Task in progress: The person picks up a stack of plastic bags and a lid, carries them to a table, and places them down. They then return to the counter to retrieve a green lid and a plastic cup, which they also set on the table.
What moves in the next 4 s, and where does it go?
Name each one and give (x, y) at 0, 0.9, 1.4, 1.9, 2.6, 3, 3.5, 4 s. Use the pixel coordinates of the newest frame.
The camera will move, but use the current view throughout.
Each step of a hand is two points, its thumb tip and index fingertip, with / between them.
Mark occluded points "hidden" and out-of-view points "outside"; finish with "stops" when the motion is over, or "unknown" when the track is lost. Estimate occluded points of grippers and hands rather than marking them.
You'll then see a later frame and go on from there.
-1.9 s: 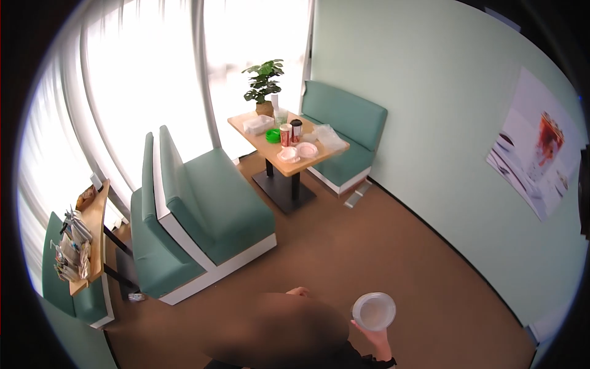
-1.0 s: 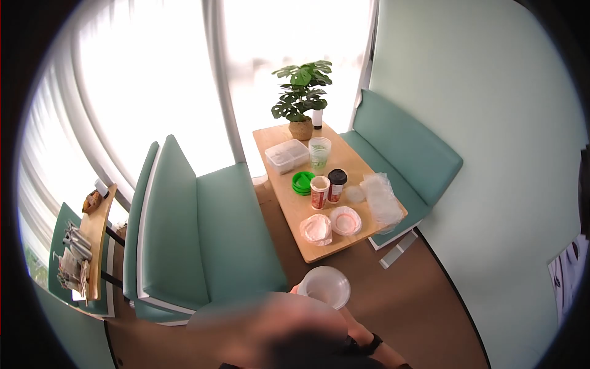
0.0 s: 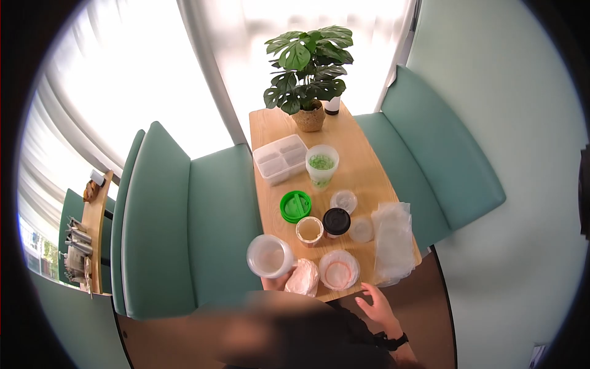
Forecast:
translucent plastic cup: (270, 257) (280, 212) (291, 214) stops
left hand: (294, 269)/(284, 261) (293, 222)/(277, 214) (300, 226)/(285, 215) (272, 253)/(261, 240) (274, 297)/(267, 293) (274, 290)/(266, 287) (283, 297)/(283, 297) (286, 290)/(274, 292)
right hand: (359, 300)/(364, 285) (365, 293)/(370, 286) (371, 292)/(377, 285) (380, 287)/(384, 281) (375, 272)/(373, 275) (371, 269)/(373, 273) (371, 262)/(372, 266) (371, 262)/(373, 266)

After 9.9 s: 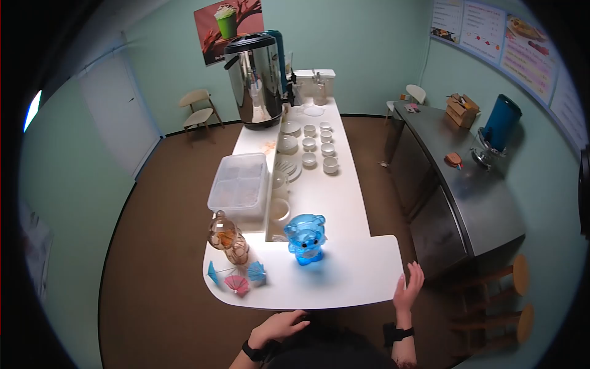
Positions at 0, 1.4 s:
left hand: (307, 324)/(304, 316) (221, 278)/(218, 269)
right hand: (409, 276)/(414, 268) (390, 273)/(405, 267)

